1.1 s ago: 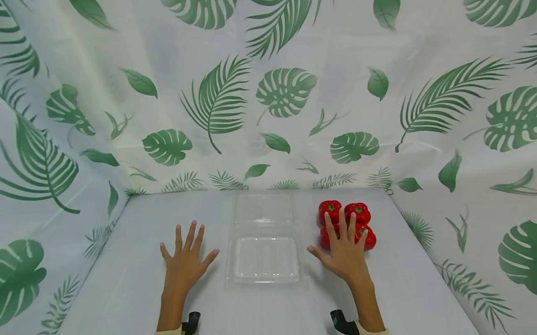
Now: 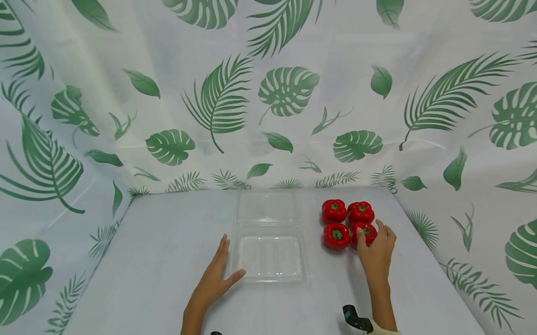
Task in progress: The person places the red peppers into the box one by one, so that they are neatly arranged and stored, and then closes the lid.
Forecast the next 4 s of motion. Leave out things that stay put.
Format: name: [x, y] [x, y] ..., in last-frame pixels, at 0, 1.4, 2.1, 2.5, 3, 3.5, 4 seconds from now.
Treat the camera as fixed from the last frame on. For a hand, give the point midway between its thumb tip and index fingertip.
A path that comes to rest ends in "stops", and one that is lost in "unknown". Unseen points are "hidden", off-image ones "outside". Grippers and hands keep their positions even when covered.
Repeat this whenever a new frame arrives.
red bell pepper: [364, 235] [367, 237] [371, 238] [375, 238] [374, 228] [343, 217] [301, 220]
right hand: [378, 226] [376, 233] [379, 234] [383, 235] [379, 223] [349, 215] [313, 221]

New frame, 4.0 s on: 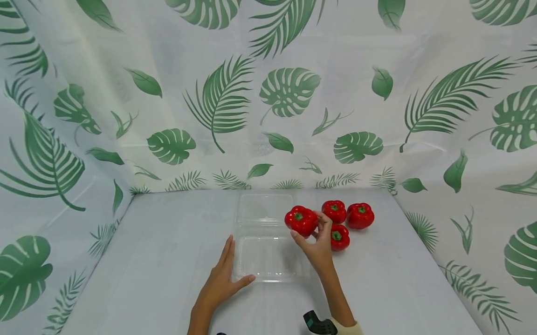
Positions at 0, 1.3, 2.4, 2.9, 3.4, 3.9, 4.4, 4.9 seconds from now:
red bell pepper: [301, 221] [271, 234] [256, 238] stops
right hand: [313, 221] [278, 232] [263, 235] [260, 234] [262, 235] [262, 235] [262, 235] [266, 233]

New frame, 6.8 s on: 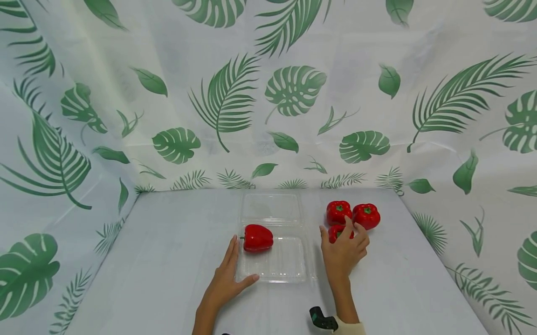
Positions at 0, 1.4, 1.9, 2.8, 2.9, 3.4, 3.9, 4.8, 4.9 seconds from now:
red bell pepper: [340, 236] [341, 237] [342, 237] [345, 238] [345, 239] [344, 238] [343, 233] [328, 225] [325, 225]
right hand: [344, 223] [349, 234] [349, 236] [352, 235] [352, 235] [353, 230] [358, 227] [340, 222] [337, 223]

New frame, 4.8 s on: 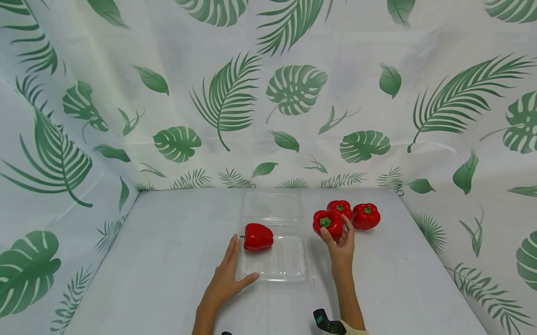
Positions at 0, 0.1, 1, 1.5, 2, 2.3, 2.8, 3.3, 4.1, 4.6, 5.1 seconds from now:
red bell pepper: [328, 224] [326, 224] [303, 227] [294, 230] [291, 232] [290, 234] [289, 235] stops
right hand: [340, 222] [337, 222] [312, 226] [303, 229] [300, 232] [298, 234] stops

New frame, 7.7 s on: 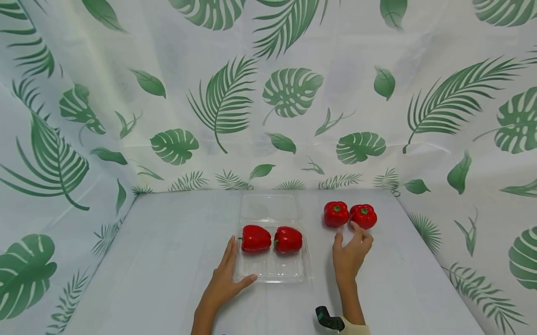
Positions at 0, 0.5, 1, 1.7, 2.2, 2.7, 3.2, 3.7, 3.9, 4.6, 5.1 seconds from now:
red bell pepper: [362, 217] [362, 217] [362, 217] [364, 219] [370, 221] [370, 230] [372, 233] [367, 232] [364, 232] [355, 231] [326, 233]
right hand: [353, 227] [369, 223] [366, 220] [370, 220] [377, 221] [381, 227] [381, 230] [376, 224] [374, 223] [370, 223] [339, 228]

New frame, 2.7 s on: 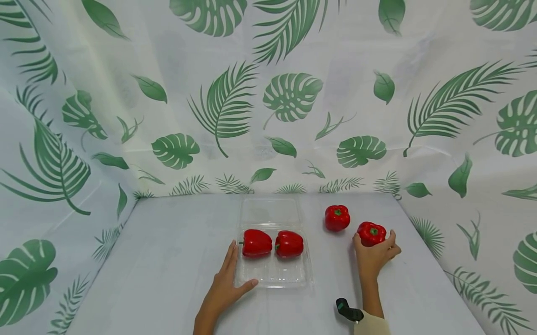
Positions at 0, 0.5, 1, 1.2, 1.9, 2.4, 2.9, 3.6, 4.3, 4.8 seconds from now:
red bell pepper: [372, 234] [373, 237] [368, 235] [365, 235] [356, 234] [328, 237] [319, 235] [301, 239] [272, 257] [259, 265]
right hand: [382, 231] [382, 234] [377, 228] [376, 227] [371, 227] [341, 232] [331, 231] [313, 238] [282, 253] [266, 263]

